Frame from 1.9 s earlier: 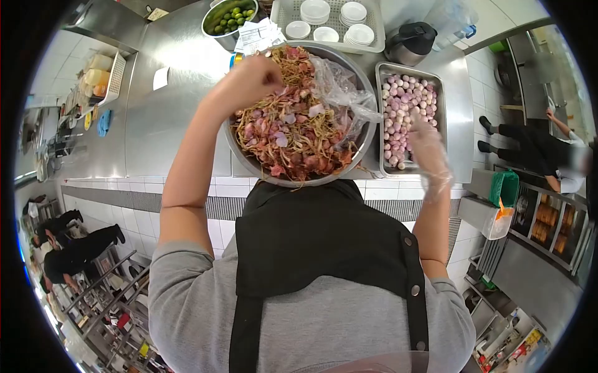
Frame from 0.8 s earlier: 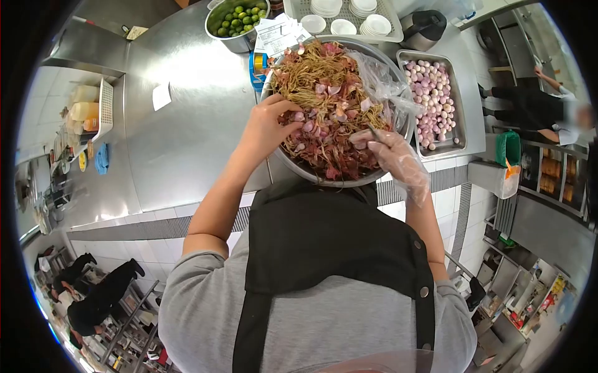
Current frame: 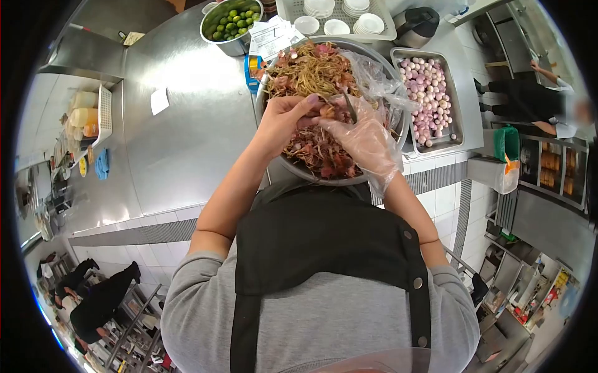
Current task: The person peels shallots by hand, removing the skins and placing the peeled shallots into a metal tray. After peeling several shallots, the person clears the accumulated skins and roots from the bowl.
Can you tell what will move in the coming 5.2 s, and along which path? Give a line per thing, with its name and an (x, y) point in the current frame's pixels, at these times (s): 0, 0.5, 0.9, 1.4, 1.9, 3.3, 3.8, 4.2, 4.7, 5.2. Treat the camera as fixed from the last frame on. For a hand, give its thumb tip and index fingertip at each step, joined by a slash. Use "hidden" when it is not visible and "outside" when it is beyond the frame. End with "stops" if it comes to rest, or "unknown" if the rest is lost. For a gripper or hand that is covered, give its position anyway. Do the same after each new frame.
small paring knife with black handle: (351, 110) (362, 99) (366, 112) (360, 105) (366, 109) (352, 109) (362, 105) (363, 110) (345, 111) (343, 110)
small pale shallot: (315, 100) (329, 106) (318, 91) (343, 89) (356, 99) (340, 103) (335, 106) (336, 103) stops
left hand: (314, 97)/(321, 100) (324, 113)/(325, 96) (320, 96)/(316, 85) (345, 96)/(346, 85) (354, 104)/(353, 95) (343, 108)/(341, 92) (336, 109)/(338, 96) (337, 109)/(336, 94) (335, 106)/(334, 96) (335, 104)/(331, 99)
right hand: (329, 119)/(339, 102) (339, 105)/(338, 105) (352, 113)/(354, 98) (360, 104)/(358, 94) (369, 111)/(362, 97) (356, 110)/(346, 95) (361, 105)/(353, 89) (366, 112)/(361, 93) (344, 118)/(339, 93) (344, 112)/(337, 95)

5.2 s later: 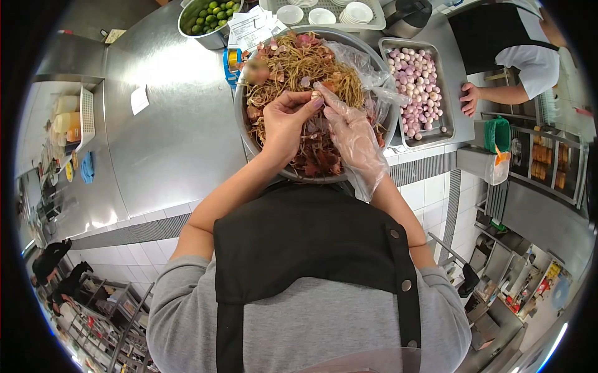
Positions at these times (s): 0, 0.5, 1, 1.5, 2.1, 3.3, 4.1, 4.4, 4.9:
small paring knife with black handle: (326, 105) (331, 105) (334, 103) (327, 107) (327, 106) (323, 117) (328, 109) (331, 106) (329, 100)
small pale shallot: (316, 96) (316, 103) (314, 102) (316, 102) (318, 103) (315, 112) (316, 99) (319, 97) (317, 87)
left hand: (318, 99)/(314, 94) (316, 104)/(314, 94) (314, 103)/(313, 93) (315, 105)/(312, 98) (319, 105)/(315, 94) (314, 117)/(314, 102) (318, 103)/(313, 89) (320, 102)/(316, 86) (317, 89)/(316, 73)
right hand: (327, 108)/(320, 89) (332, 104)/(323, 88) (331, 115)/(337, 82) (324, 115)/(319, 93) (331, 107)/(320, 92) (329, 125)/(317, 101) (328, 113)/(320, 92) (330, 110)/(325, 89) (335, 105)/(327, 85)

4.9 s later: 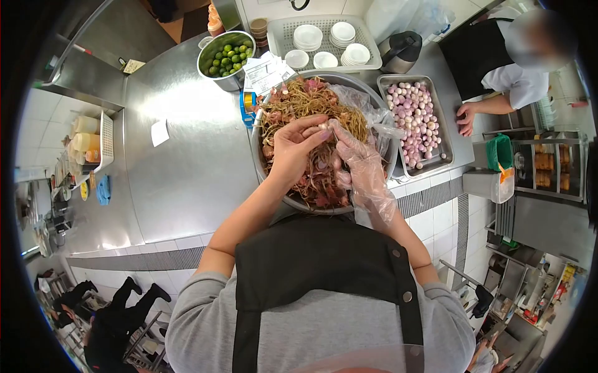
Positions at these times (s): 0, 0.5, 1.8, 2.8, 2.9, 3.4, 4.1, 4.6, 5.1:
small paring knife with black handle: (335, 139) (340, 137) (340, 136) (362, 134) (362, 134) (371, 147) (423, 174) (330, 148) (343, 147)
small pale shallot: (324, 128) (322, 128) (324, 130) (330, 134) (330, 136) (333, 142) hidden hidden hidden
left hand: (324, 130)/(323, 116) (320, 129)/(320, 118) (323, 132)/(322, 120) (326, 136)/(326, 119) (328, 136)/(328, 117) (330, 144)/(325, 120) (274, 130)/(273, 119) (300, 166)/(303, 158) (298, 157)/(299, 142)
right hand: (340, 143)/(333, 126) (342, 138)/(336, 122) (341, 138)/(333, 122) (362, 141)/(360, 116) (365, 145)/(363, 115) (347, 151)/(344, 136) (431, 140)/(427, 133) (336, 152)/(323, 150) (344, 150)/(340, 143)

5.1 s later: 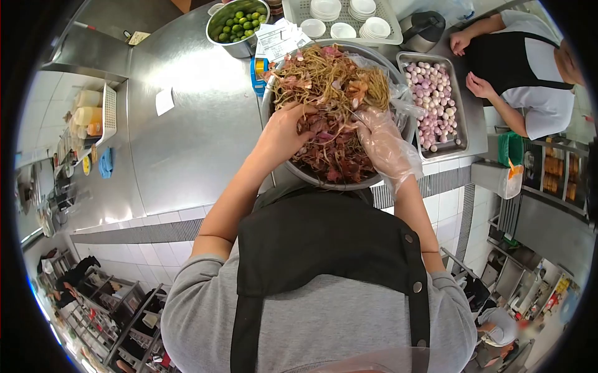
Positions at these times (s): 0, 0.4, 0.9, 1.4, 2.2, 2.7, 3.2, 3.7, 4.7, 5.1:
small paring knife with black handle: (360, 119) (390, 120) (392, 122) (366, 112) (358, 117) (356, 115) (354, 114) (362, 109) (337, 114) (337, 111)
round pink-purple shallot: hidden hidden hidden (317, 109) (350, 106) (345, 105) (341, 105) (332, 107) (323, 108) (324, 106)
left hand: (311, 127)/(313, 111) (329, 124)/(333, 118) (327, 117)/(319, 98) (321, 116)/(317, 94) (345, 112)/(349, 96) (343, 109)/(346, 97) (342, 111)/(340, 96) (332, 112)/(333, 92) (320, 110)/(321, 100) (326, 109)/(325, 99)
right hand: (361, 123)/(357, 115) (379, 121)/(370, 114) (380, 124)/(369, 115) (356, 118)/(344, 101) (359, 124)/(360, 99) (356, 121)/(353, 98) (359, 116)/(348, 101) (359, 106)/(355, 90) (336, 119)/(328, 104) (338, 116)/(331, 104)

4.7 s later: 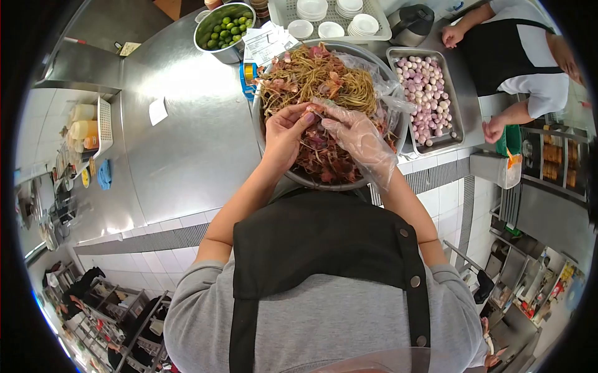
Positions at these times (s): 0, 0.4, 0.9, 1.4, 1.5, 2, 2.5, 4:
small paring knife with black handle: (326, 116) (327, 112) (330, 114) (346, 107) (331, 113) (327, 125) (333, 118) (330, 123)
left hand: (309, 113)/(310, 102) (316, 111)/(313, 101) (307, 110)/(313, 98) (299, 113)/(304, 97) (302, 117)/(306, 97) (312, 119)/(317, 103) (313, 114)/(315, 96) (318, 122)/(319, 105)
right hand: (325, 121)/(317, 105) (327, 118)/(320, 105) (332, 113)/(323, 102) (341, 109)/(342, 84) (332, 124)/(329, 93) (331, 135)/(323, 110) (337, 126)/(327, 111) (334, 130)/(325, 108)

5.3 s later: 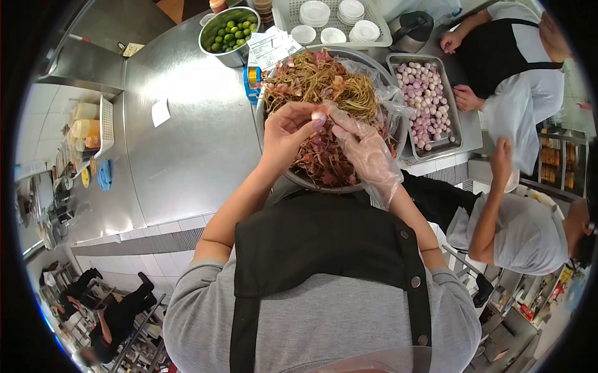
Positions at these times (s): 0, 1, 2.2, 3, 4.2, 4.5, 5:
small paring knife with black handle: (335, 123) (333, 124) (334, 122) (346, 114) (347, 115) (334, 124) (342, 117)
right hand: (335, 128)/(327, 106) (334, 130)/(324, 108) (335, 130)/(328, 105) (342, 120)/(338, 100) (345, 122)/(338, 99) (335, 133)/(326, 109) (343, 125)/(338, 105)

